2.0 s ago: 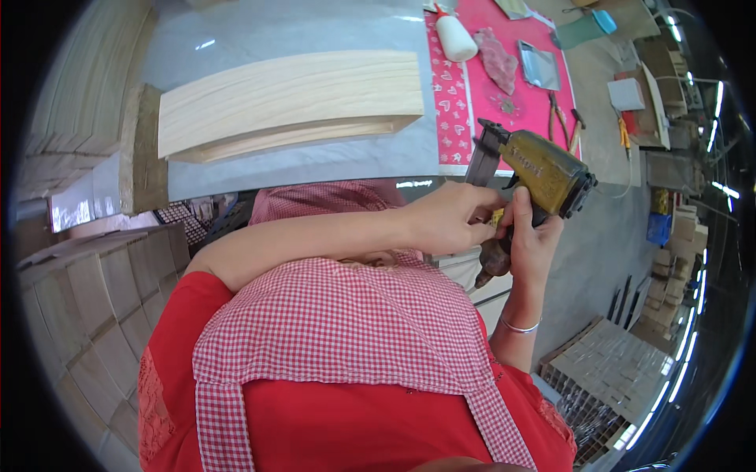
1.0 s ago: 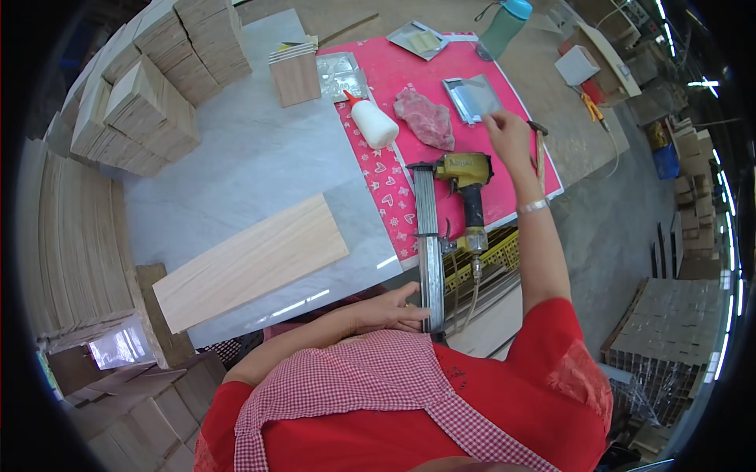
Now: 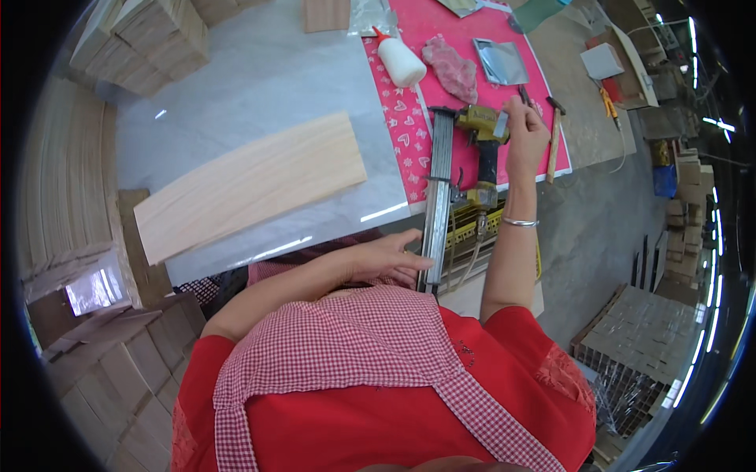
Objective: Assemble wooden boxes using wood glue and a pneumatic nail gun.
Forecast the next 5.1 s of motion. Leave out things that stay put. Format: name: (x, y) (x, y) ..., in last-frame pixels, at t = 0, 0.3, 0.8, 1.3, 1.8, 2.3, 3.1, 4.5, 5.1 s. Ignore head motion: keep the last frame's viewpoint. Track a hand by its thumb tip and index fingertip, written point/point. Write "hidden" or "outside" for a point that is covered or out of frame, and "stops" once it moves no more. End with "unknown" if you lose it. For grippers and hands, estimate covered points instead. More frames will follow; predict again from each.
yellow pneumatic nail gun: (469, 159) (455, 169) (450, 166) (451, 170) (461, 162) (462, 160) (470, 155) (525, 133) (428, 77)
strip of nails: (502, 124) (447, 146) (455, 123) (454, 143) (456, 142) (447, 151) hidden hidden hidden
left hand: (428, 261)/(426, 243) (434, 263)/(429, 243) (435, 265)/(429, 241) (434, 263)/(430, 243) (433, 263)/(427, 243) (434, 264)/(429, 242) (437, 267)/(429, 242) (401, 259)/(396, 228) (333, 183)/(290, 124)
right hand: (506, 106)/(503, 104) (451, 124)/(463, 116) (460, 104)/(477, 91) (460, 118)/(472, 102) (460, 138)/(462, 138) (443, 132)/(452, 127) (437, 144)/(443, 138) (514, 155)/(530, 142) (437, 110)/(437, 73)

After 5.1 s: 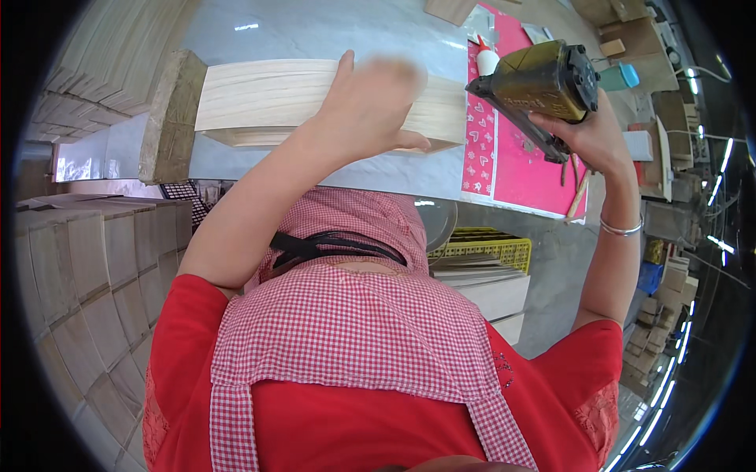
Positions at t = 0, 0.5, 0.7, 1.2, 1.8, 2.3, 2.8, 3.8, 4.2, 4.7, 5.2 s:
yellow pneumatic nail gun: (537, 92) (531, 84) (530, 81) (575, 134) (580, 123) (473, 42) (352, 21) (347, 22) (328, 11) (328, 4) (305, 56)
wooden box frame: (331, 104) (331, 105) (331, 104) (353, 114) (408, 131) (370, 117) (362, 119) (342, 118) (345, 117) (340, 118) (358, 120)
left hand: (419, 138)/(409, 71) (416, 140)/(412, 73) (415, 140)/(411, 72) (315, 140)/(322, 65) (329, 87)/(345, 97) (320, 62)/(319, 85) (320, 67)/(329, 81) (321, 139)/(324, 56) (325, 140)/(329, 56) (324, 140)/(326, 55) (343, 124)/(308, 66)
right hand: (536, 117)/(543, 93) (532, 113)/(537, 83) (532, 111)/(536, 77) (574, 159)/(582, 139) (588, 154)/(596, 129) (524, 94)/(514, 53) (422, 60)/(405, 20) (414, 50)/(397, 21) (391, 43)/(388, 6) (387, 36)/(387, 8) (383, 83)/(376, 41)

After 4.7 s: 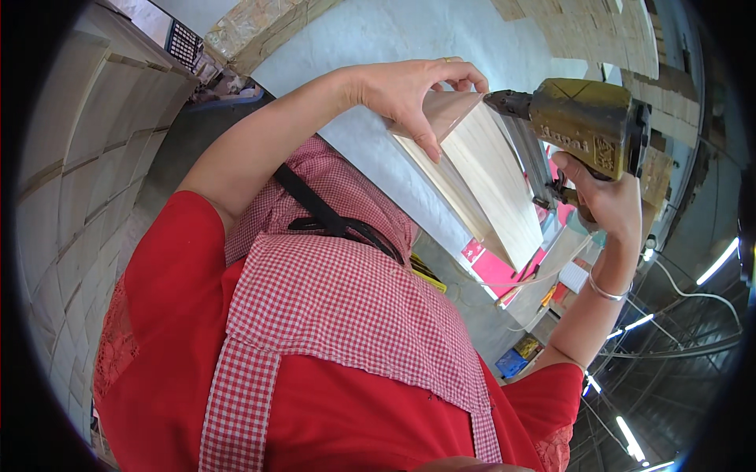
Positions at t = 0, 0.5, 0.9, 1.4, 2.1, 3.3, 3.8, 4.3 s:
yellow pneumatic nail gun: (575, 130) (555, 174) (543, 182) (547, 180) (533, 256) (524, 262) stops
wooden box frame: (478, 179) (480, 188) (476, 192) (478, 194) (453, 150) (480, 162) (480, 160) (480, 155)
white glue bottle with red nozzle: (546, 187) (546, 187) (546, 187) (546, 187) (546, 187) (546, 187) (536, 173) (576, 230)
left hand: (425, 159)/(482, 91) (440, 151)/(461, 83) (433, 121)/(461, 84) (432, 117)/(459, 82) (411, 59)/(368, 49) (434, 11)/(412, 43) (405, 118)/(429, 102) (441, 166)/(457, 147)
right hand: (554, 161)/(567, 136) (537, 204)/(556, 171) (525, 210)/(547, 186) (534, 210)/(553, 179) (517, 263)/(540, 258) (530, 214)/(508, 194) (524, 174)/(537, 181) (575, 230)/(570, 229)

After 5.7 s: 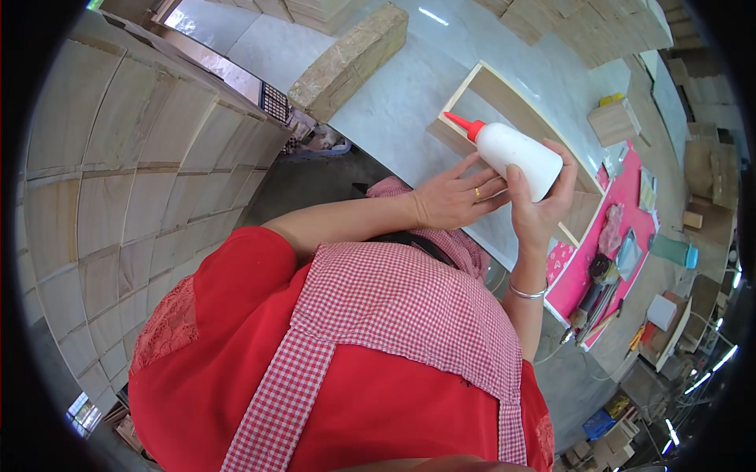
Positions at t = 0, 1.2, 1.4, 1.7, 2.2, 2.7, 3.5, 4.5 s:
white glue bottle with red nozzle: (517, 158) (546, 111) (558, 124) (576, 150) (603, 198) (619, 236) (613, 269) (544, 188)
left hand: (480, 210)/(504, 196) (484, 208)/(501, 194) (484, 207)/(500, 193) (481, 206)/(498, 192) (475, 204)/(493, 189) (472, 204)/(490, 187) (471, 201)/(487, 184) (473, 215)/(487, 195)
right hand: (509, 167)/(546, 143) (537, 110)/(571, 106) (551, 121)/(581, 119) (571, 147)/(596, 146) (602, 196)/(620, 198) (617, 233)/(633, 239) (611, 265)/(625, 268) (548, 187)/(564, 182)

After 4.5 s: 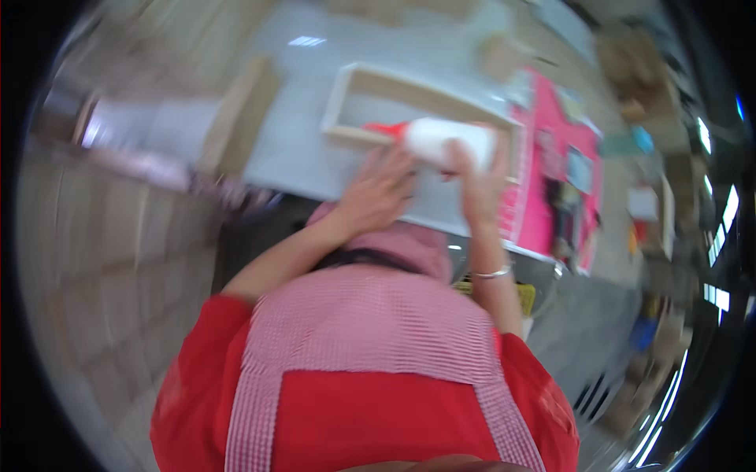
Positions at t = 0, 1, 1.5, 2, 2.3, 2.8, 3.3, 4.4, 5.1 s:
wooden box frame: (423, 120) (419, 116) (422, 123) (423, 129) (426, 123) (428, 130) (428, 130) (425, 134) (431, 138)
white glue bottle with red nozzle: (446, 143) (467, 152) (531, 189) (560, 212) (564, 202) (523, 134) stops
left hand: (406, 202)/(409, 178) (409, 200)/(415, 182) (403, 204)/(411, 184) (400, 204)/(407, 184) (399, 201)/(405, 181) (391, 211)/(400, 191) (415, 164)/(445, 129) (387, 151)/(422, 129) (392, 137)/(406, 91)
right hand: (451, 141)/(467, 129) (470, 145)/(488, 135) (535, 183)/(548, 178) (566, 206)/(575, 205) (569, 201)/(577, 199) (523, 132)/(537, 141) (483, 196)/(505, 188) (541, 156)/(540, 155) (514, 350)/(512, 365)

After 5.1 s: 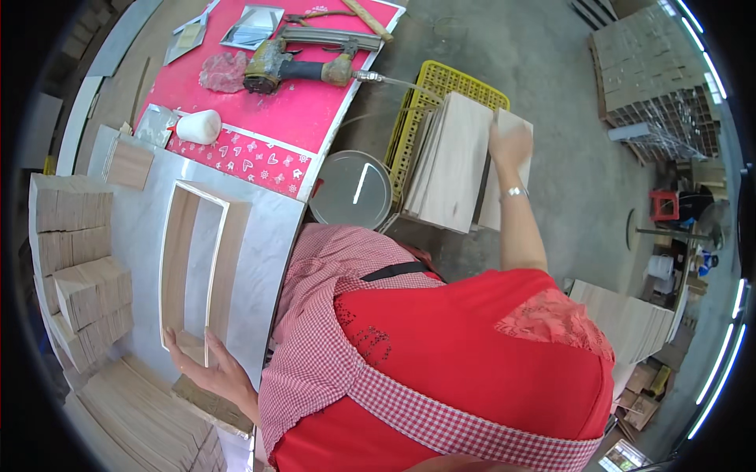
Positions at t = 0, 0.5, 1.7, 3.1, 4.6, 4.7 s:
wooden box frame: (203, 269) (202, 270) (206, 326) (225, 303) (229, 295) (230, 295)
thin plywood panel: (508, 171) (507, 167) (182, 290) (190, 302) (190, 291) (191, 290)
left hand: (202, 334)/(165, 332) (207, 334)/(170, 333) (229, 362)/(216, 366) (216, 365)/(211, 366) (221, 370)/(213, 371) (221, 371)/(213, 371)
right hand: (492, 124)/(512, 128) (490, 173)/(526, 170) (229, 233)/(148, 231) (225, 246)/(160, 266) (251, 189)/(251, 181) (252, 188)/(252, 181)

